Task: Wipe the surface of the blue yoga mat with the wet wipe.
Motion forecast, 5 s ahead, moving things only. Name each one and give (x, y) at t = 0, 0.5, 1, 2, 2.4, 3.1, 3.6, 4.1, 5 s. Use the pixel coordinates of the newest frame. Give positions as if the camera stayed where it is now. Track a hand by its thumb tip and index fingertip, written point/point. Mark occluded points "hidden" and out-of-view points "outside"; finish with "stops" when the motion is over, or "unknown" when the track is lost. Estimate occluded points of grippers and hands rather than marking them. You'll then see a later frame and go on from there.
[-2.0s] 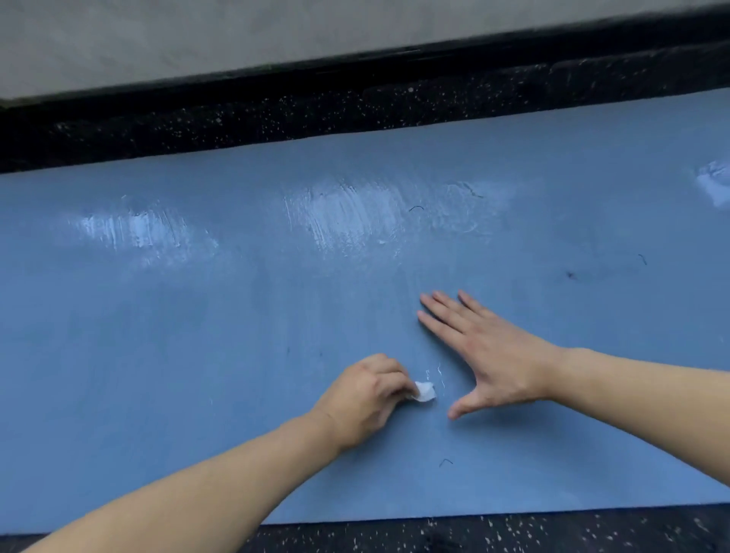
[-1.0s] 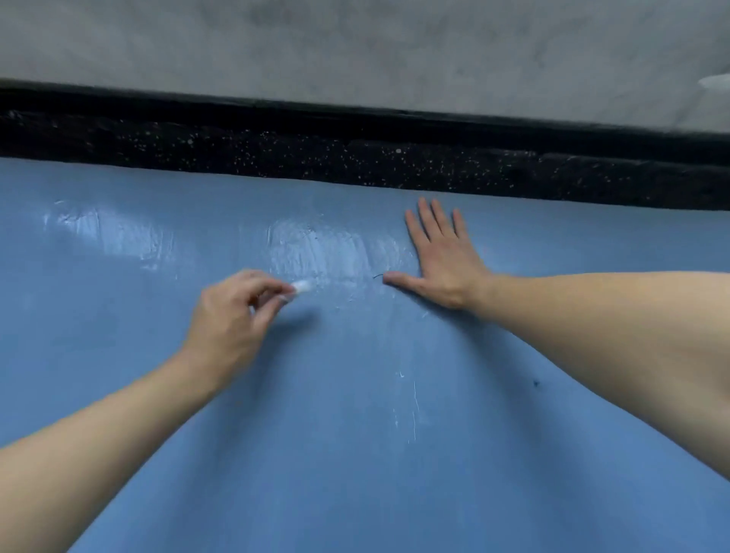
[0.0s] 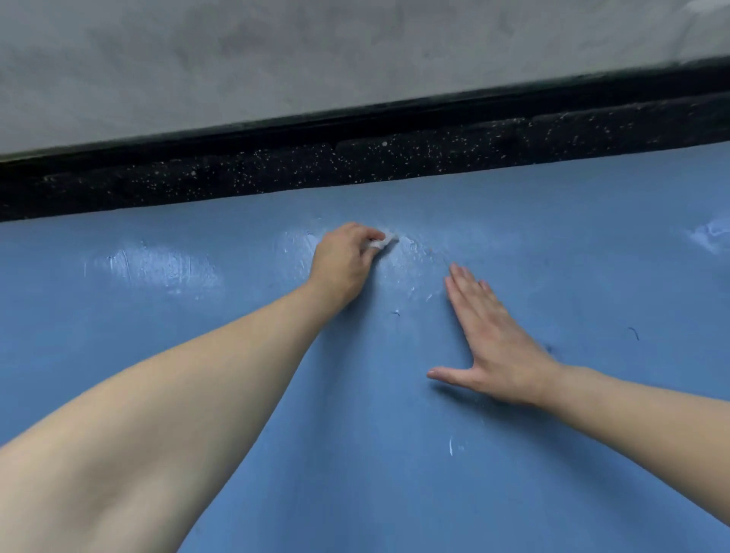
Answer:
crumpled white wet wipe: (383, 241) (413, 321) (407, 315) outside outside outside (383, 259) (440, 288) (428, 302)
left hand: (376, 241)/(379, 236) (404, 338)/(404, 322) (388, 328)/(396, 326) outside outside outside (375, 269)/(372, 264) (422, 292)/(428, 295) (411, 308)/(415, 305)
right hand: (428, 368)/(449, 275) (484, 431)/(507, 353) (479, 421)/(503, 350) outside/(441, 476) (468, 446)/(479, 364) (459, 413)/(463, 338) (431, 287)/(451, 223) (420, 308)/(450, 232) (472, 545)/(471, 404)

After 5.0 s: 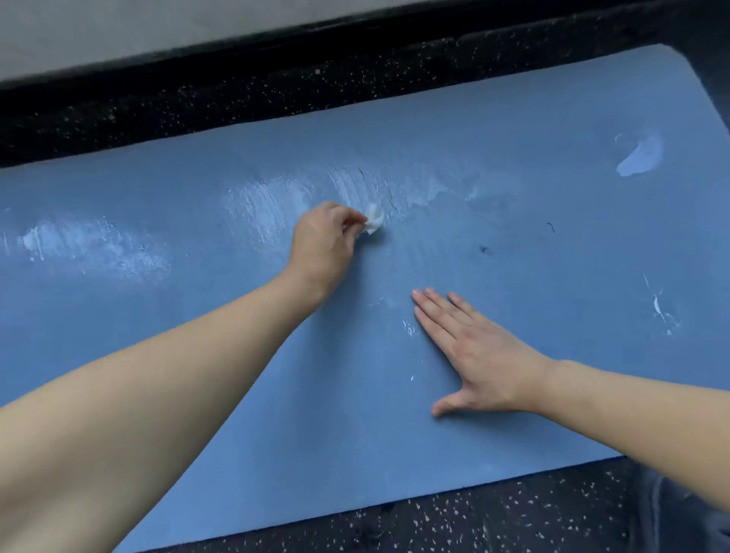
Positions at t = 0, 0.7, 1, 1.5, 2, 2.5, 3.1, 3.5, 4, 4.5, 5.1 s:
crumpled white wet wipe: (373, 219) (422, 417) (431, 479) (347, 103) (400, 202) (425, 239) (438, 267) (457, 454) (407, 235) (412, 129) (473, 223)
left hand: (358, 226)/(362, 223) (405, 430)/(411, 433) (416, 489)/(424, 494) (334, 102)/(340, 104) (383, 199)/(387, 199) (415, 249)/(419, 250) (433, 278)/(435, 279) (437, 470)/(454, 467) (404, 245)/(403, 230) (411, 130)/(412, 132) (473, 220)/(468, 225)
right hand: (426, 410)/(418, 303) (439, 419)/(427, 345) (461, 448)/(431, 394) (435, 223)/(440, 167) (439, 221)/(440, 169) (466, 201)/(450, 173) (474, 408)/(492, 316) (480, 416)/(489, 320) (481, 254)/(470, 189) (483, 257)/(469, 190) (533, 302)/(507, 195)

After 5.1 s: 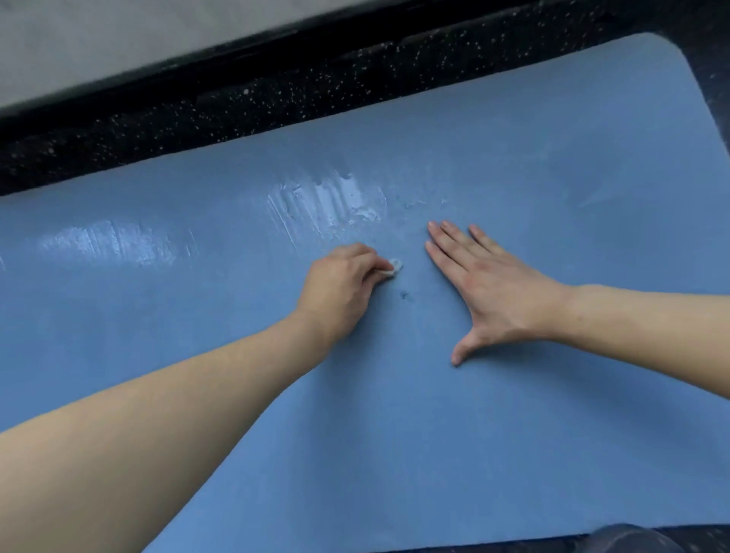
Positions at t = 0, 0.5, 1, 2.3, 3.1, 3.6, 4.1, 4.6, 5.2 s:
crumpled white wet wipe: (391, 268) (388, 353) (432, 528) (424, 298) (474, 518) (349, 113) (446, 236) (479, 434) (496, 509)
left hand: (388, 267)/(387, 269) (380, 361)/(381, 359) (422, 525)/(432, 525) (414, 301)/(417, 301) (461, 534)/(478, 536) (341, 114)/(344, 110) (439, 244)/(443, 249) (464, 445)/(473, 445) (496, 521)/(503, 525)
right hand: (445, 365)/(433, 235) (447, 451)/(412, 320) (474, 487)/(424, 413) (478, 410)/(457, 284) (526, 523)/(470, 459) (492, 271)/(477, 201) (497, 265)/(491, 187) (523, 538)/(486, 399) (535, 531)/(507, 484)

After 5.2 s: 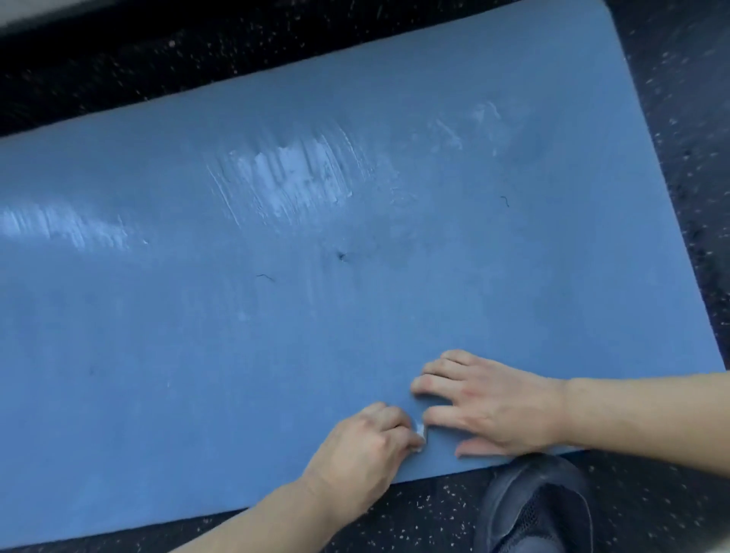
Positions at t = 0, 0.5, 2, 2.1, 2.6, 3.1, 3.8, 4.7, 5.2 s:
crumpled white wet wipe: (420, 436) (340, 46) (429, 292) (429, 309) (454, 368) (466, 452) (443, 115) (488, 316) (467, 209)
left hand: (418, 445)/(425, 449) (332, 42)/(342, 46) (418, 306)/(421, 311) (419, 321)/(429, 326) (431, 383)/(444, 387) (446, 458)/(464, 463) (435, 119)/(440, 124) (472, 319)/(480, 317) (452, 217)/(455, 212)
right hand: (453, 451)/(432, 415) (415, 202)/(430, 118) (449, 399)/(452, 264) (447, 394)/(449, 259) (445, 389)/(451, 264) (516, 496)/(449, 402) (477, 247)/(475, 123) (523, 435)/(501, 307) (515, 263)/(519, 189)

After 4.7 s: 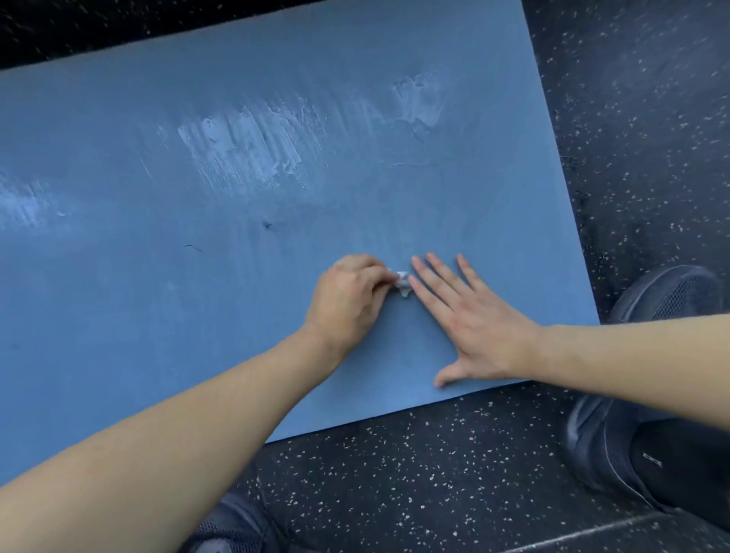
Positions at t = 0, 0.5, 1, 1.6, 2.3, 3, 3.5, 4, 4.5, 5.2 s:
crumpled white wet wipe: (401, 283) (377, 183) (351, 9) (418, 207) (446, 269) (428, 101) (452, 212) (476, 310) (487, 314) (444, 40)
left hand: (388, 285)/(395, 284) (364, 191)/(366, 186) (345, 13)/(347, 28) (410, 222)/(415, 220) (432, 273)/(440, 272) (419, 113)/(424, 120) (439, 229)/(446, 229) (468, 314)/(471, 322) (475, 309)/(483, 310) (437, 49)/(441, 55)
right hand: (432, 384)/(416, 275) (425, 233)/(428, 165) (442, 135)/(461, 76) (460, 334)/(458, 229) (476, 222)/(484, 169) (481, 171)/(501, 118) (498, 372)/(488, 267) (578, 323)/(500, 258) (552, 283)/(454, 241) (475, 127)/(454, 12)

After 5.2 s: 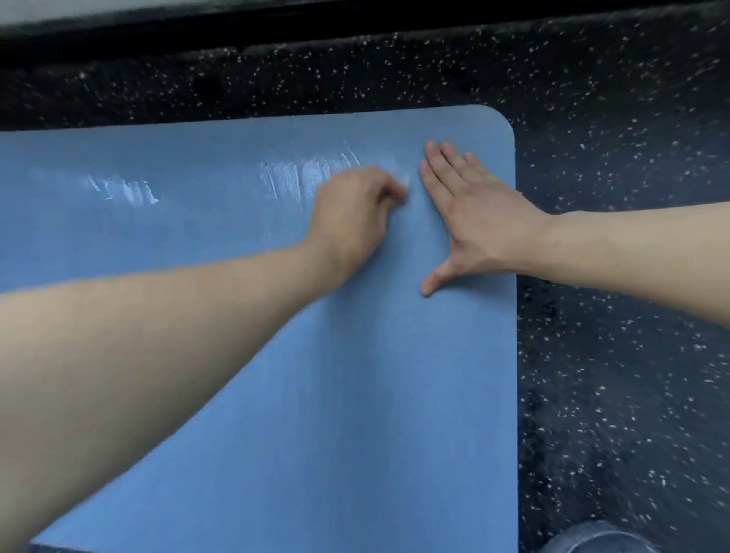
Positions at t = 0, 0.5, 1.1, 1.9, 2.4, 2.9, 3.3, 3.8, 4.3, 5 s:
crumpled white wet wipe: (404, 186) (405, 260) (419, 494) (370, 91) (466, 248) (467, 460) outside (431, 194) (506, 218) (485, 414)
left hand: (391, 196)/(401, 197) (395, 282)/(399, 280) (396, 507)/(409, 509) (364, 91)/(365, 94) (450, 244)/(455, 244) (448, 460)/(464, 467) outside (415, 209)/(420, 207) (482, 233)/(490, 236) (466, 424)/(475, 431)
right hand: (412, 293)/(425, 155) (472, 481)/(437, 335) (530, 548)/(441, 517) (467, 271)/(490, 128) (466, 280)/(489, 149) (540, 538)/(461, 427) outside/(463, 551) (484, 276)/(502, 128) (484, 272)/(504, 132) outside/(487, 451)

